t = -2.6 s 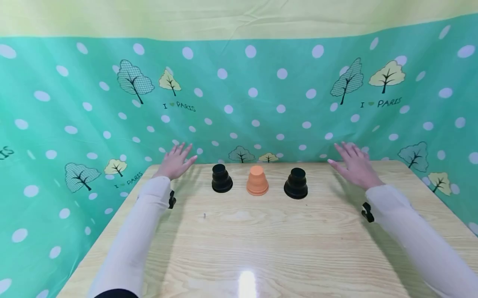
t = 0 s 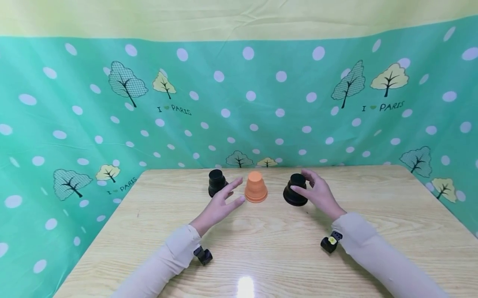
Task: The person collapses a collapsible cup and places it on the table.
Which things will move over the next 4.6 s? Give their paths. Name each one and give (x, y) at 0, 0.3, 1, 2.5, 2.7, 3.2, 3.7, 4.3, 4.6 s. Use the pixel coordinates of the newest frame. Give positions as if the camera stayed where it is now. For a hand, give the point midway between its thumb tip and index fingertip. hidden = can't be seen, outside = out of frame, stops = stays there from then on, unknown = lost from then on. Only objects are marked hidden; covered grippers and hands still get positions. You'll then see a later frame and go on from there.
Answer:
black collapsible cup: (296, 190) (296, 190) (290, 193) (272, 201) (272, 201) (271, 203) (269, 203) (272, 207) (271, 209)
left hand: (240, 189) (246, 192) (253, 196) (259, 192) (261, 194) (259, 197) stops
right hand: (296, 179) (296, 179) (291, 184) (275, 198) (275, 198) (274, 202) (280, 195) (280, 189) (275, 193)

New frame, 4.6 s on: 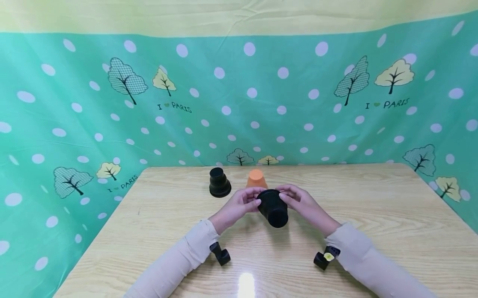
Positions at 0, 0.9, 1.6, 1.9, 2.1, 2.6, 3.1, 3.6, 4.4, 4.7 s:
black collapsible cup: (273, 208) (272, 210) (270, 212) (269, 210) (269, 209) (272, 203) (277, 195) (275, 196) (267, 206) (270, 209)
right hand: (276, 192) (273, 198) (271, 199) (271, 199) (271, 198) (274, 191) (282, 186) (280, 187) (270, 193) (265, 197)

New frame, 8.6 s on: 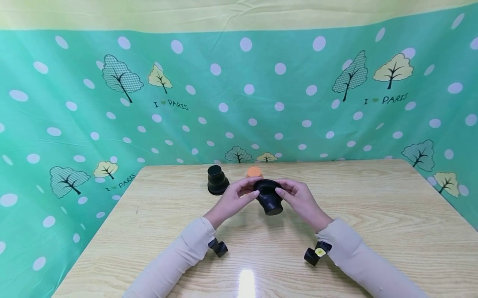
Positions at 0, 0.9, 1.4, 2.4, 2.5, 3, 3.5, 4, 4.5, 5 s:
left hand: (258, 185) (260, 188) (259, 188) (262, 195) (261, 196) (261, 199) (262, 188) (262, 186) stops

